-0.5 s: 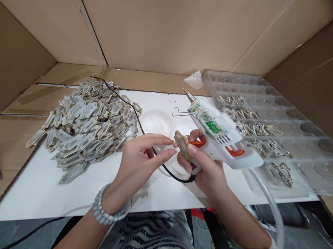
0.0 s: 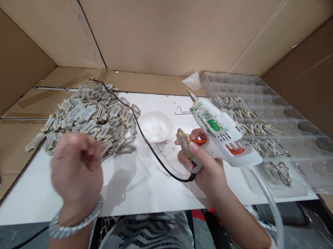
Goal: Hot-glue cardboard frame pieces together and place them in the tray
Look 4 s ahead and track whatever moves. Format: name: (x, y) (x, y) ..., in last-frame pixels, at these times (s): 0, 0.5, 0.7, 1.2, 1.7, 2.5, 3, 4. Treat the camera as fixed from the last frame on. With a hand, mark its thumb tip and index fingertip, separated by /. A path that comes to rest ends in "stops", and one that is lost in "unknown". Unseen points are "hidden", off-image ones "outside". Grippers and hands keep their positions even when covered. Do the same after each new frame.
white hot glue gun: (220, 135) (250, 129) (257, 129) (284, 132) (294, 134) hidden hidden (290, 137)
layered cardboard frame piece: (184, 142) (205, 134) (208, 135) (226, 134) (231, 134) (298, 158) (288, 150) (228, 144)
left hand: (81, 136)/(87, 155) (82, 134)/(88, 130) (157, 131)/(160, 131) (197, 111)/(196, 121) (205, 137)/(206, 139) unknown
right hand: (188, 142)/(192, 141) (211, 133)/(214, 135) (215, 136)/(218, 136) (233, 136)/(236, 132) (238, 136)/(241, 133) (309, 165)/(307, 162) (299, 157)/(303, 150) (243, 146)/(235, 142)

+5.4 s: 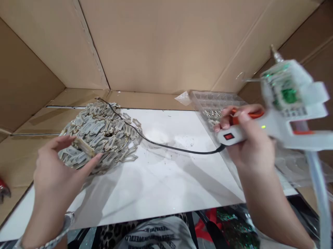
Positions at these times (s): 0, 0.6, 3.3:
white hot glue gun: (289, 111) (216, 74) (184, 122)
left hand: (100, 152)/(72, 138) (92, 145)/(71, 136) unknown
right hand: (235, 114)/(239, 119) (196, 90)/(206, 89) (259, 169)/(255, 160)

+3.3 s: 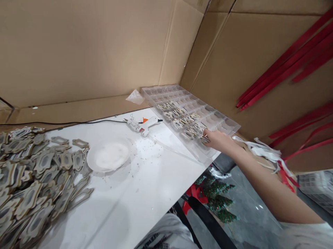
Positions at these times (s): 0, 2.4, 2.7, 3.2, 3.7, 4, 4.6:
gray cardboard frame piece: hidden hidden hidden (208, 136) (160, 180) (158, 178) (160, 197)
right hand: (207, 143)/(204, 137) (200, 143)/(201, 140) (202, 143)/(202, 139) (208, 139)/(207, 135) (161, 177)/(158, 179) (161, 174)/(157, 171) (162, 197)/(157, 192)

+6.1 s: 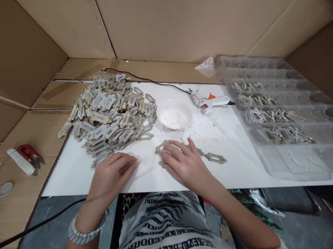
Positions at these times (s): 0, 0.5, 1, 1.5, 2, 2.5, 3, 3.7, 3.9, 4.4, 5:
left hand: (136, 162)/(136, 162) (141, 160)/(138, 156) (140, 157)/(134, 153) (146, 163)/(141, 158) (144, 164)/(139, 160) (143, 166)/(138, 162) (160, 168)/(156, 165) (158, 175)/(158, 174) (153, 172)/(152, 171) (151, 173)/(149, 168) (143, 170)/(141, 165)
right hand: (166, 160)/(161, 154) (149, 163)/(144, 152) (170, 154)/(169, 151) (171, 162)/(172, 170) (170, 162)/(171, 165) (180, 167)/(174, 164) (178, 173)/(171, 166) (158, 169)/(164, 175) (159, 167)/(158, 171) (156, 164)/(158, 170) (164, 144)/(166, 149)

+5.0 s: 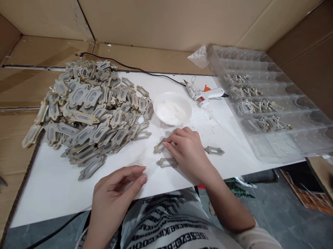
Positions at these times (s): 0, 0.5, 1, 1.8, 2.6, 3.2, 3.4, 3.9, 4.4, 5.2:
left hand: (145, 175)/(141, 169) (143, 174)/(139, 168) (143, 174)/(139, 168) (168, 179)/(167, 176) (157, 173)/(151, 170) (156, 174)/(148, 172) (156, 174)/(149, 171) (155, 175)/(148, 172) (174, 182)/(173, 185) (155, 178)/(154, 176)
right hand: (163, 142)/(166, 147) (161, 143)/(163, 149) (162, 142)/(168, 146) (177, 171)/(186, 183) (204, 143)/(207, 154) (197, 144)/(202, 156) (197, 146)/(201, 156) (193, 143)/(203, 155) (180, 183)/(181, 192) (196, 136)/(197, 146)

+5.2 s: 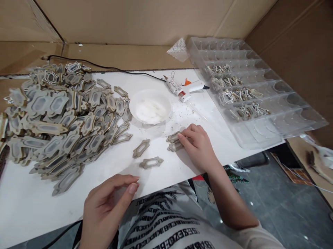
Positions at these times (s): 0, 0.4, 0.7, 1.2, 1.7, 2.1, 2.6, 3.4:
left hand: (135, 183)/(134, 181) (127, 183)/(127, 182) (110, 180)/(105, 170) (114, 174)/(114, 162) (116, 172)/(119, 168) (101, 177)/(106, 172) (158, 188)/(166, 190) (136, 180)/(139, 168)
right hand: (179, 134)/(180, 143) (176, 133)/(183, 142) (185, 131)/(190, 141) (171, 146)/(175, 155) (200, 144)/(199, 147) (200, 152)/(197, 146) (176, 181)/(175, 191) (202, 141)/(204, 149)

